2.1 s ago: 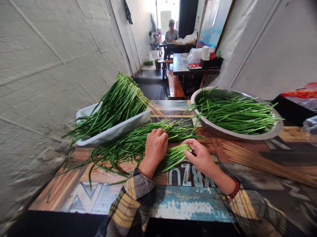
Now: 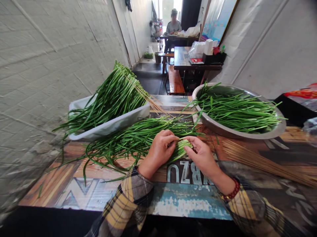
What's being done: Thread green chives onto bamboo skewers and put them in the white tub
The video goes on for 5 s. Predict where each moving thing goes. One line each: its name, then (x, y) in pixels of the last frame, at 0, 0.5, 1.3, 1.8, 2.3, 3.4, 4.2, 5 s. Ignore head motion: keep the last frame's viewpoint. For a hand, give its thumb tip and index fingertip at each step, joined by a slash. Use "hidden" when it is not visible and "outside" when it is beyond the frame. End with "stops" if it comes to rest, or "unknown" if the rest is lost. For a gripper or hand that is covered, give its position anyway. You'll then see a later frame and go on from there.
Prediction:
left hand: (175, 141)/(181, 142) (176, 143)/(181, 145) (163, 133)/(163, 135) (173, 137)/(175, 137) (174, 139)/(177, 139) (175, 140)/(179, 141) (174, 141)/(181, 141) (173, 142)/(180, 144)

